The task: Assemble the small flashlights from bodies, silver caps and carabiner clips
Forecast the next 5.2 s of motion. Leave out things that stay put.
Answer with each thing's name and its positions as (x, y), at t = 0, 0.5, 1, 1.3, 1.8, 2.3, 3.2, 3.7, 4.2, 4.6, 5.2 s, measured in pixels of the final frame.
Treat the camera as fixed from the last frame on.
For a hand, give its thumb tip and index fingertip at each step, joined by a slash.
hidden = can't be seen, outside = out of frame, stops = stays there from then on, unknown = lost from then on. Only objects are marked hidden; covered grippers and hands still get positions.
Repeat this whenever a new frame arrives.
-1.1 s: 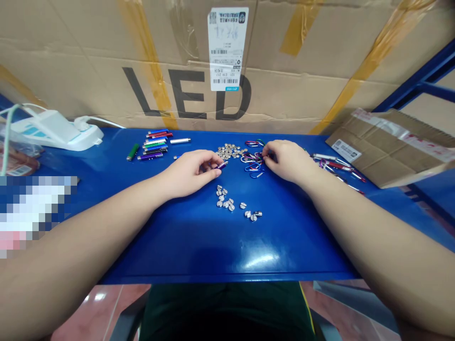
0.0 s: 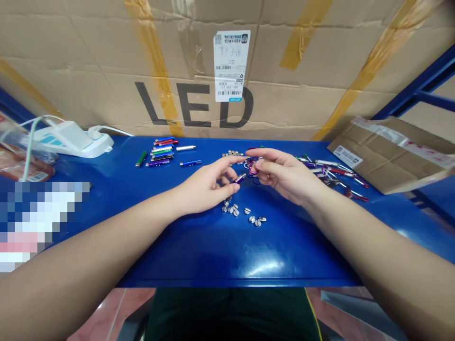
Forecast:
purple flashlight body: (238, 179) (240, 178) (224, 175) (234, 176) (234, 178) (233, 177) (229, 182) (231, 182) (232, 168) (232, 172) (233, 174)
magenta carabiner clip: (252, 165) (249, 165) (241, 177) (248, 166) (247, 167) (245, 170) (247, 175) (246, 181) (241, 169) (244, 168) (246, 178)
left hand: (240, 187)/(246, 163) (241, 182)/(242, 175) (233, 173)/(238, 171) (237, 179)/(244, 164) (239, 180)/(248, 160) (236, 179)/(248, 167) (242, 185)/(240, 185) (246, 185)/(241, 187) (243, 169)/(238, 174) (243, 174)/(239, 177) (244, 174)/(242, 170)
right hand: (253, 167)/(248, 155) (248, 167)/(250, 167) (245, 175)/(255, 188) (251, 162)/(258, 179) (245, 167)/(251, 184) (246, 170)/(252, 186) (243, 176)/(251, 181) (238, 185)/(249, 186) (242, 177)/(250, 193) (250, 172)/(258, 186) (246, 189)/(261, 198)

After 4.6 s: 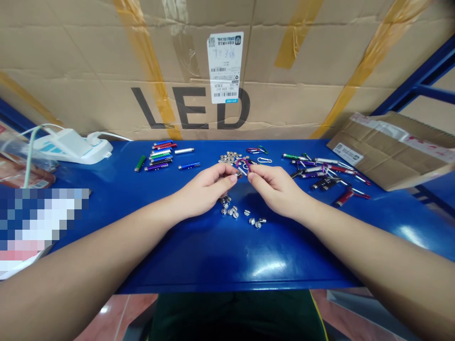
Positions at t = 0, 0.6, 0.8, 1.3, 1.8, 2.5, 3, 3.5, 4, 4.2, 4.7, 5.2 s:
purple flashlight body: (230, 174) (231, 176) (231, 176) (274, 167) (290, 169) hidden hidden hidden hidden hidden hidden (302, 170)
magenta carabiner clip: (242, 170) (245, 179) (246, 177) (280, 150) (302, 155) hidden hidden hidden hidden hidden hidden hidden
blue flashlight body: (189, 166) (189, 166) (189, 166) (189, 166) (189, 166) (189, 166) (191, 166) (194, 170) (207, 170) (214, 170) (215, 170) (229, 179)
left hand: (241, 176)/(238, 179) (242, 176)/(240, 171) (239, 177)/(239, 173) (237, 193)/(243, 174) (232, 189)/(238, 178) (227, 185)/(232, 179) (189, 168)/(193, 160) (193, 172)/(198, 166) (213, 172)/(213, 170) (221, 173)/(220, 170) (219, 174)/(220, 176) (240, 181)/(236, 182)
right hand: (248, 174)/(257, 187) (245, 190)/(260, 199) (252, 185)/(266, 195) (284, 141)/(285, 145) (302, 151)/(300, 153) (271, 172)/(268, 169) (263, 171)/(257, 171) (267, 168)/(263, 170) (276, 166)/(272, 159) (275, 169)/(271, 166) (271, 168)/(271, 165) (237, 188)/(243, 178)

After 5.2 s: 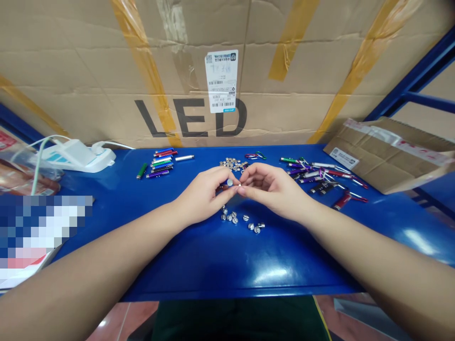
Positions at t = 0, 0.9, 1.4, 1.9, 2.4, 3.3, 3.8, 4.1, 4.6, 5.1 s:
blue flashlight body: (227, 186) (236, 182) (235, 186) (250, 187) (250, 186) (248, 191) stops
silver flashlight cap: hidden hidden hidden hidden (220, 183) (236, 189) stops
left hand: (238, 187)/(235, 188) (239, 193)/(243, 190) (240, 194)/(245, 186) (218, 179)/(224, 173) (219, 184)/(220, 184) (236, 190)/(230, 194) (238, 191)/(234, 192) (237, 192)/(234, 193) stops
right hand: (235, 194)/(241, 184) (244, 184)/(246, 185) (244, 186)/(243, 186) (255, 179)/(256, 179) (247, 186)/(252, 182) (243, 191)/(244, 191) (244, 190)/(244, 193) (243, 190)/(244, 194) (243, 190)/(248, 198) (242, 192)/(245, 199)

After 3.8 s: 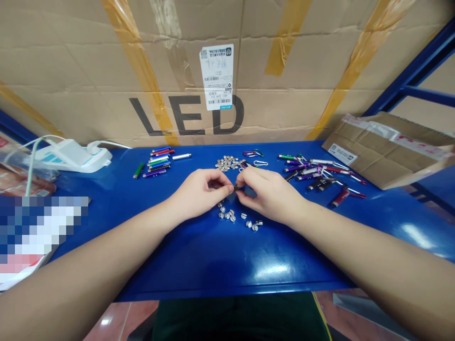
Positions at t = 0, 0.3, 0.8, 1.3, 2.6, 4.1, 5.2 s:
blue flashlight body: (245, 189) (246, 190) (244, 191) (243, 192) (252, 177) (243, 186) (238, 180)
silver flashlight cap: (234, 188) (234, 188) (234, 188) (234, 189) (250, 165) hidden hidden
left hand: (235, 189)/(232, 190) (235, 190)/(231, 191) (232, 187)/(233, 191) (232, 187)/(232, 191) (211, 172)/(213, 168) (234, 188)/(235, 189) (231, 187)/(241, 186)
right hand: (242, 188)/(241, 191) (240, 188)/(241, 192) (240, 188)/(245, 196) (239, 190)/(242, 197) (249, 173)/(262, 169) (240, 191)/(242, 180) (241, 187)/(254, 180)

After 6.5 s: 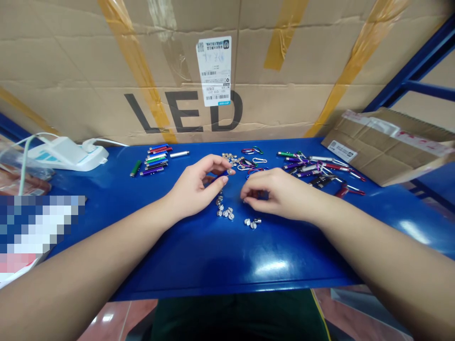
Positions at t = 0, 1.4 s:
blue flashlight body: (221, 173) (224, 190)
silver button battery stack: (244, 200) (236, 189)
left hand: (229, 180)/(230, 170) (238, 193)/(229, 192)
right hand: (248, 200)/(244, 204) (238, 191)/(246, 192)

